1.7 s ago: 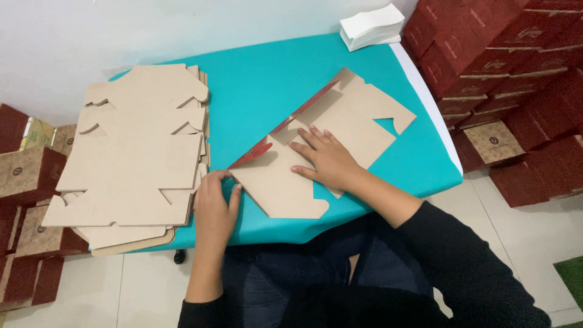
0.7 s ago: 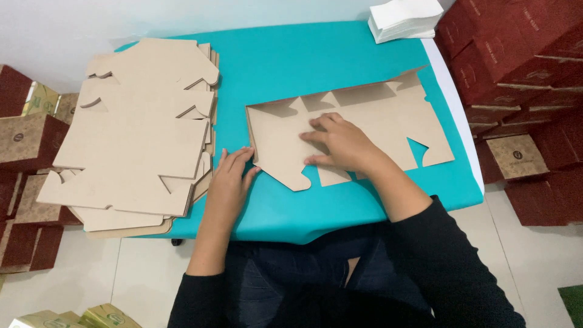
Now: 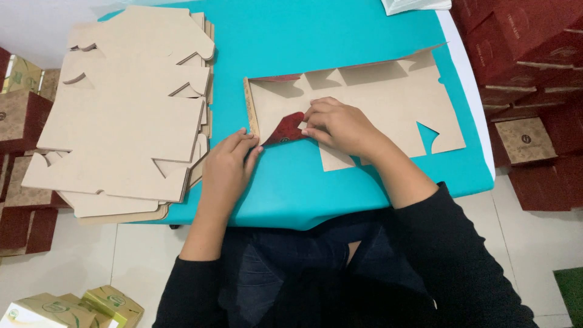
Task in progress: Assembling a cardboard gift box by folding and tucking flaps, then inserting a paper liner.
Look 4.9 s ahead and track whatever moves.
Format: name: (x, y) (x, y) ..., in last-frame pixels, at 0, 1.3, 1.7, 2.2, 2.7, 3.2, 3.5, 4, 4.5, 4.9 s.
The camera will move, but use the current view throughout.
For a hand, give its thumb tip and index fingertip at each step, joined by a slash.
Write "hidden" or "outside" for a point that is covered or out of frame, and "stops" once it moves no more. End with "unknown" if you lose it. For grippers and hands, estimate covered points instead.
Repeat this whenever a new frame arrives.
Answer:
left hand: (261, 147)/(258, 141) (258, 142)/(253, 142) (279, 145)/(267, 128) (292, 135)/(284, 102) (291, 137)/(292, 135) (307, 136)/(297, 136) (307, 136)/(297, 137) (307, 137)/(298, 136) (316, 137)/(310, 132) (315, 137)/(310, 129)
right hand: (306, 132)/(312, 134) (321, 139)/(319, 139) (373, 129)/(355, 119) (347, 146)/(344, 130) (340, 132)/(342, 129) (339, 132)/(337, 121) (328, 143)/(321, 140) (352, 141)/(345, 137) (409, 138)/(393, 126) (423, 143)/(404, 128)

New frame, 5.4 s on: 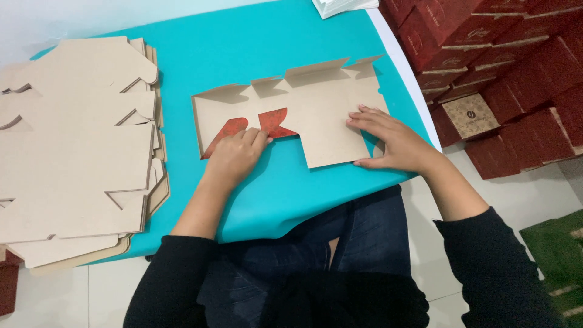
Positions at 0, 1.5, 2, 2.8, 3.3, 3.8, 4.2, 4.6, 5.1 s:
left hand: (267, 143)/(259, 139) (308, 154)/(301, 139) (308, 157)/(300, 139) (356, 156)/(349, 127) (365, 156)/(351, 128) (373, 148)/(363, 126) (375, 149)/(362, 127) (374, 149)/(362, 126) (322, 105)/(319, 80)
right hand: (356, 166)/(347, 124) (321, 137)/(314, 133) (350, 130)/(351, 129) (406, 127)/(386, 108) (388, 125)/(384, 119) (380, 119)/(394, 102) (378, 133)/(372, 129) (401, 129)/(394, 123) (386, 112)/(393, 94)

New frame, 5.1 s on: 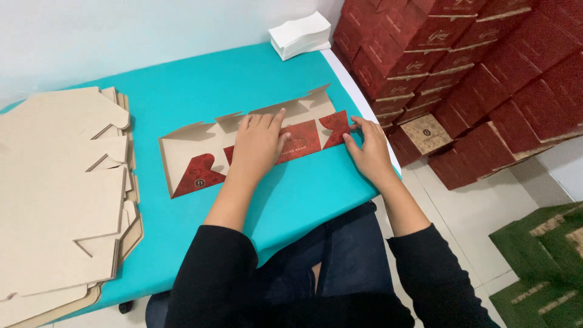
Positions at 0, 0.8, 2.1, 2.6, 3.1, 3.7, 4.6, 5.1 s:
red and tan cardboard gift box: (253, 138) (248, 142) (250, 141) (248, 140) (248, 140) (249, 142) (252, 126) (266, 120)
left hand: (287, 135)/(283, 113) (287, 147)/(286, 140) (292, 151)/(291, 145) (288, 145)/(291, 141) (287, 145)/(290, 144) (251, 164)/(242, 133) (275, 148)/(265, 150) (278, 143)/(269, 137)
right hand: (346, 137)/(350, 121) (314, 137)/(317, 132) (315, 138)/(310, 131) (318, 134)/(308, 130) (305, 139)/(295, 134) (309, 140)/(296, 133) (310, 138)/(302, 135) (312, 136)/(303, 134)

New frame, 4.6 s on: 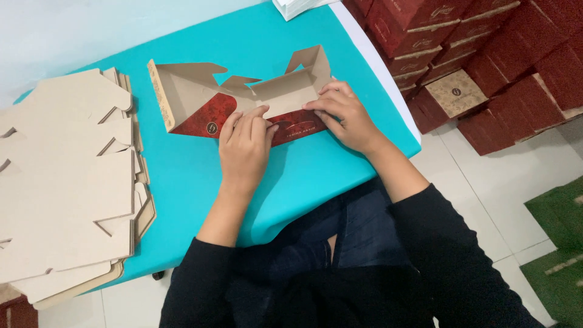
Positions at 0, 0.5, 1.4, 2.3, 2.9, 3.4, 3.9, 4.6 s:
red and tan cardboard gift box: (251, 100) (266, 93) (261, 91) (261, 84) stops
left hand: (277, 123)/(266, 126) (282, 117)/(271, 111) (282, 108)/(279, 114) (289, 112)/(303, 97) (244, 115)/(225, 101) (250, 110)/(226, 92) (265, 111)/(221, 96) (269, 110)/(219, 97)
right hand: (315, 109)/(306, 107) (317, 108)/(307, 106) (310, 106)/(302, 108) (306, 108)/(303, 105) (289, 113)/(284, 112) stops

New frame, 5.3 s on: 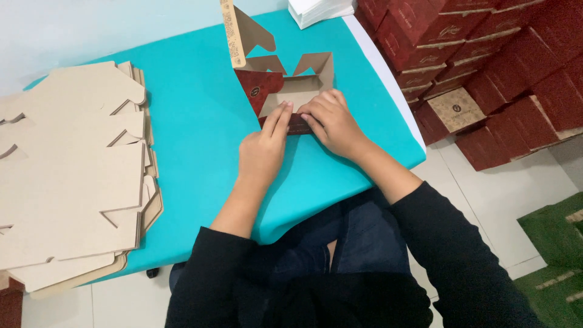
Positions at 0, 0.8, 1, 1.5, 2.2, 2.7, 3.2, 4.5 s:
red and tan cardboard gift box: (278, 84) (265, 88) (245, 84) (228, 74) (236, 61) (247, 66) (247, 69) (252, 69)
left hand: (281, 124)/(290, 104) (251, 125)/(252, 122) (216, 114)/(225, 109) (269, 119)/(246, 109) (237, 117)/(234, 107) (244, 111)/(243, 105) stops
right hand: (301, 115)/(301, 114) (332, 87)/(318, 71) (316, 104)/(300, 91) (274, 131)/(260, 123) (260, 101)/(259, 93) (272, 98)/(269, 92) (268, 94)/(263, 89) (268, 94)/(262, 94)

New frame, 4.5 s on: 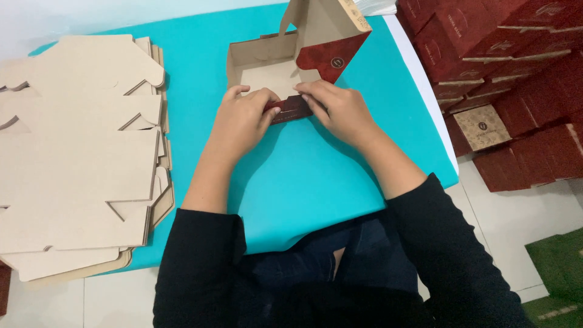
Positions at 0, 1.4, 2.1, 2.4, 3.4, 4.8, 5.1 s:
red and tan cardboard gift box: (290, 66) (285, 66) (286, 66) (286, 66) (283, 71) (293, 95) (292, 95)
left hand: (275, 111)/(275, 103) (269, 109)/(255, 103) (278, 114)/(267, 109) (277, 110)/(266, 101) (285, 103)/(271, 79) (261, 93)/(258, 73) (262, 94)/(258, 75)
right hand: (305, 95)/(299, 95) (299, 102)/(296, 103) (297, 101)/(294, 102) (298, 100)/(293, 101) (297, 104)/(289, 100) outside outside

